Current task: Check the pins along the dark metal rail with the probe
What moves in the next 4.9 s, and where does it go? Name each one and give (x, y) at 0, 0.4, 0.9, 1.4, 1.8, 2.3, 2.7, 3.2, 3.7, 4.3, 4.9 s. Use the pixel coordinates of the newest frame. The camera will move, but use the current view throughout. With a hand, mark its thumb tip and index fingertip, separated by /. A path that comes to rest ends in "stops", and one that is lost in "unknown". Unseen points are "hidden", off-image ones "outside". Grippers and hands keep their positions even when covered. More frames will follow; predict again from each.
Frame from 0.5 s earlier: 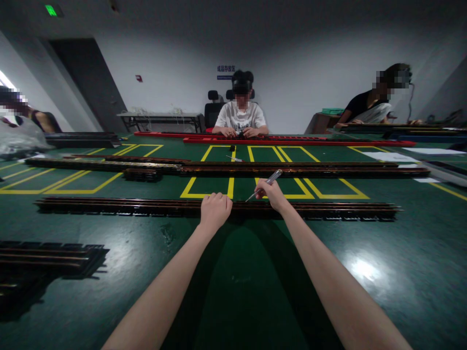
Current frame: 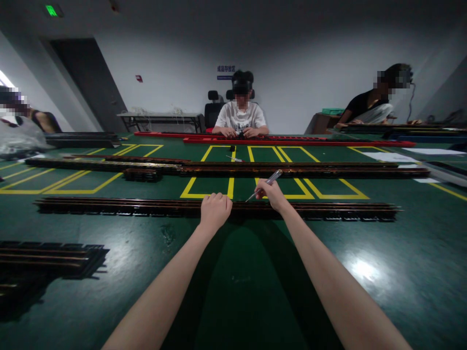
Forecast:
long dark metal rail: (218, 208) (218, 208) (218, 208) (213, 209) (210, 208) (210, 208) (203, 208) (203, 208) (200, 208) (199, 208) (192, 209)
left hand: (229, 197)/(226, 205) (229, 197)/(227, 206) (229, 197)/(226, 206) (222, 195)/(222, 208) (219, 195)/(220, 207) (220, 196)/(219, 207) (214, 195)/(213, 207) (214, 195)/(214, 207) (210, 195)/(209, 206) (233, 198)/(231, 205) (225, 197)/(222, 205)

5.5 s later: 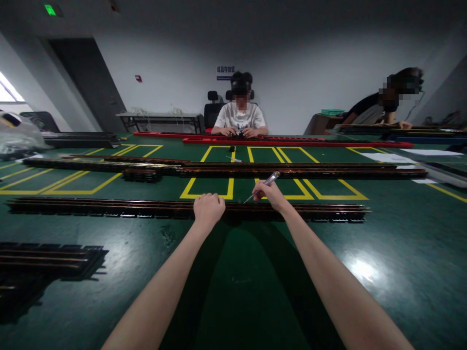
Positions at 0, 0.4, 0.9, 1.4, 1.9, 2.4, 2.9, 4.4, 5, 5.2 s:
long dark metal rail: (188, 209) (187, 209) (187, 209) (187, 209) (187, 209) (187, 209) (187, 209) (188, 210) (183, 210) (174, 210)
left hand: (219, 197)/(219, 207) (219, 197)/(218, 207) (220, 197)/(219, 207) (220, 197)/(219, 207) (220, 197)/(219, 208) (220, 197)/(219, 207) (220, 197)/(219, 208) (234, 198)/(232, 204) (232, 196)/(229, 205) (222, 197)/(221, 206)
right hand: (254, 189)/(255, 194) (260, 187)/(260, 193) (263, 186)/(263, 192) (261, 186)/(263, 192) (262, 185)/(263, 191) (261, 185)/(263, 192) (261, 185)/(263, 192) (261, 185)/(263, 192) (254, 186)/(255, 192) (254, 187)/(254, 192)

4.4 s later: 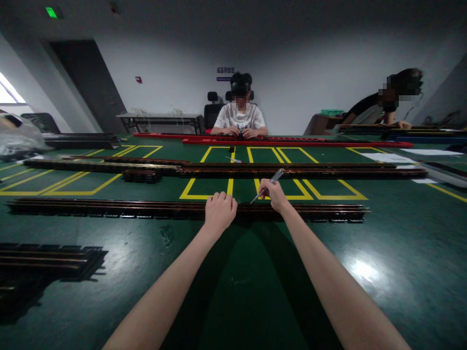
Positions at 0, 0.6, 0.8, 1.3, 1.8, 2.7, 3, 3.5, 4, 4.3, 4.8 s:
long dark metal rail: (188, 210) (182, 210) (174, 210) (168, 211) (168, 210) (169, 210) (168, 210) (157, 210) (151, 210) stops
left hand: (234, 198)/(231, 204) (231, 197)/(228, 205) (221, 197)/(220, 206) (217, 197)/(217, 206) (218, 197)/(218, 205) (238, 199)/(239, 204) (236, 197)/(235, 206) (223, 196)/(224, 206) (217, 196)/(218, 205) stops

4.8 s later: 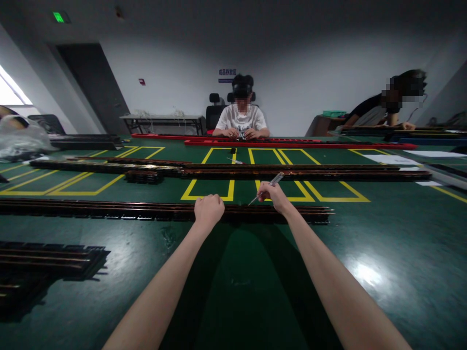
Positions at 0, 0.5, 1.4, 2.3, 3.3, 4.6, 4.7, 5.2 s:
slim silver probe: (266, 189) (268, 188) (268, 188) (272, 190) (277, 189) stops
long dark metal rail: (153, 211) (152, 211) (152, 211) (149, 211) (141, 211) (137, 211) stops
left hand: (219, 197)/(220, 208) (220, 197)/(221, 208) (238, 199)/(236, 207) (237, 199)/(234, 210) (228, 197)/(226, 208) stops
right hand: (260, 189)/(260, 195) (261, 189)/(263, 194) (261, 188)/(263, 194) (264, 192)/(265, 196) (269, 190)/(270, 195) stops

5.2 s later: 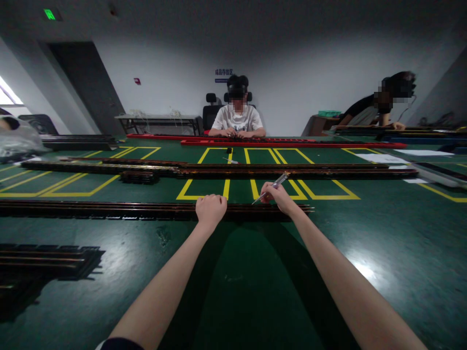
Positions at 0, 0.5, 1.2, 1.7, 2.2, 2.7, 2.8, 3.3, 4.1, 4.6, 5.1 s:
long dark metal rail: (131, 211) (132, 211) (133, 211) (133, 211) (133, 211) (133, 211) (133, 211) (133, 211) (135, 211) (125, 210) (120, 210)
left hand: (222, 196)/(221, 208) (223, 196)/(222, 209) (222, 196)/(221, 207) (223, 196)/(222, 208) (222, 196)/(221, 207) (223, 196)/(222, 208) (223, 196)/(222, 209) (223, 196)/(222, 208) (242, 199)/(240, 208) (233, 196)/(231, 208) (229, 195)/(227, 208)

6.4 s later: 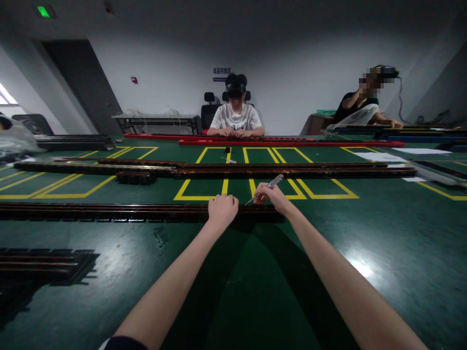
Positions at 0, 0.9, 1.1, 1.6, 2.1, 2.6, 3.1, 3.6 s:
slim silver probe: (265, 190) (275, 188) (277, 188) (279, 189) (280, 189) (281, 189) (282, 188) (292, 188)
right hand: (257, 191)/(257, 196) (268, 189)/(268, 195) (270, 189)/(270, 195) (272, 189)/(273, 194) (272, 188)/(274, 194) (273, 189)/(274, 194) (276, 188)/(277, 194) (286, 189)/(287, 193)

